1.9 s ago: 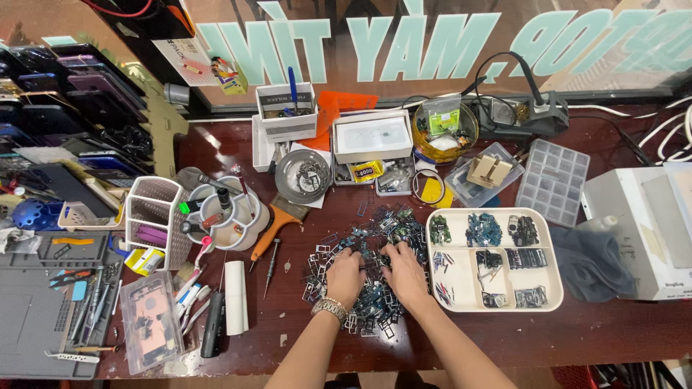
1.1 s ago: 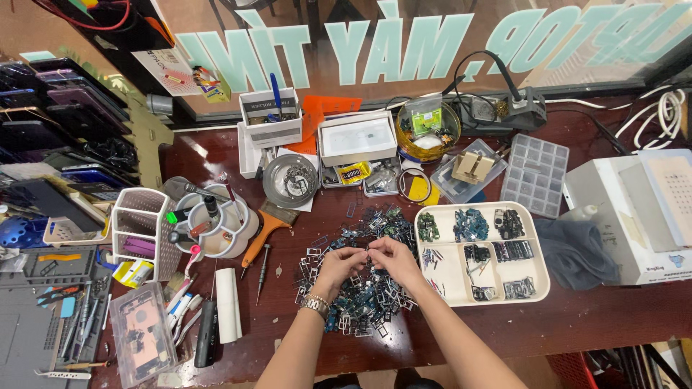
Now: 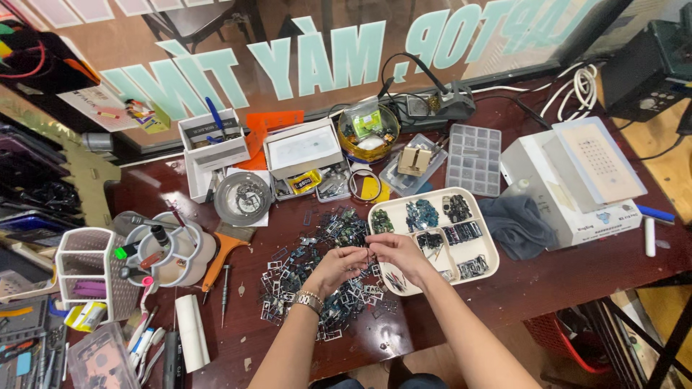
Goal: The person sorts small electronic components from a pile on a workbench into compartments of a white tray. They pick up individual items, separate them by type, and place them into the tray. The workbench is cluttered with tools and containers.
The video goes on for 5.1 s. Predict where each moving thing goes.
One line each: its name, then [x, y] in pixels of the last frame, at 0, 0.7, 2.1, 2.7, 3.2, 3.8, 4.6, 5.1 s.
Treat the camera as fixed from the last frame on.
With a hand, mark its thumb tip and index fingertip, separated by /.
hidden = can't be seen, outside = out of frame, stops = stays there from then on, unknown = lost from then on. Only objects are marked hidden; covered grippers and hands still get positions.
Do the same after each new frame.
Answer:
small dark phone part: [369, 247] [396, 246] [433, 240] [427, 245] hidden hidden hidden hidden
thin small phone button: [367, 253] [393, 253] [414, 249] [411, 243] [394, 242] [391, 247] hidden hidden
left hand: [364, 252]/[368, 253] [391, 257]/[391, 253] [412, 249]/[415, 249] [407, 245]/[412, 244] [384, 239]/[391, 237] [381, 248]/[389, 247] [310, 274]/[309, 271] [309, 271]/[308, 269]
right hand: [375, 247]/[369, 241] [401, 240]/[395, 240] [433, 239]/[435, 237] [432, 240]/[428, 237] [410, 252]/[408, 249] [409, 242]/[404, 241] [334, 274]/[330, 259] [336, 277]/[338, 271]

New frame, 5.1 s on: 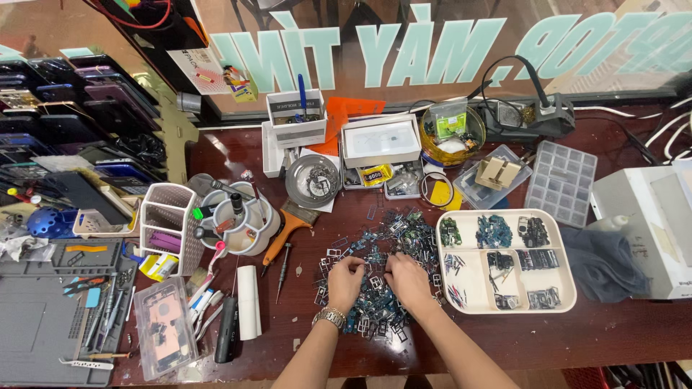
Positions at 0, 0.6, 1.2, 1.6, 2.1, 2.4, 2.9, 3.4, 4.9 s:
thin small phone button: [387, 267] [391, 258] [422, 250] [456, 251] [455, 250] hidden hidden hidden hidden
left hand: [362, 265]/[361, 263] [386, 258]/[389, 255] [417, 249]/[418, 246] [454, 253]/[456, 250] [436, 248]/[438, 246] [370, 255]/[368, 255] [372, 274]/[369, 271] [377, 285]/[375, 275] [386, 270]/[383, 267]
right hand: [388, 277]/[392, 272] [395, 256]/[392, 257] [433, 249]/[430, 248] [459, 252]/[461, 250] [460, 247]/[461, 248] [404, 271]/[401, 265] [388, 272]/[391, 270] [402, 269]/[407, 268] [408, 271]/[402, 264]

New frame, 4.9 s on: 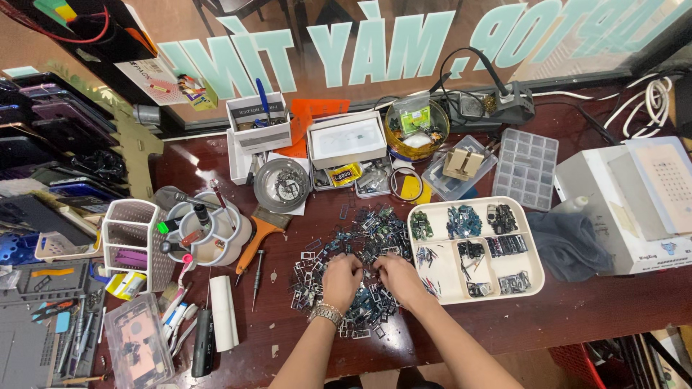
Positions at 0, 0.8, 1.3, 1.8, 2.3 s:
small dark phone part: [375, 267] [374, 253] [410, 250] [465, 260] hidden
thin small phone button: [358, 268] [371, 252] [407, 250] [454, 253] [435, 243]
left hand: [361, 270]/[358, 267] [367, 251]/[368, 244] [408, 253]/[409, 250] [450, 256]/[453, 254] [430, 244]/[435, 245]
right hand: [382, 269]/[377, 263] [389, 254]/[379, 252] [411, 259]/[410, 260] [468, 265]/[470, 263] [460, 246]/[446, 237]

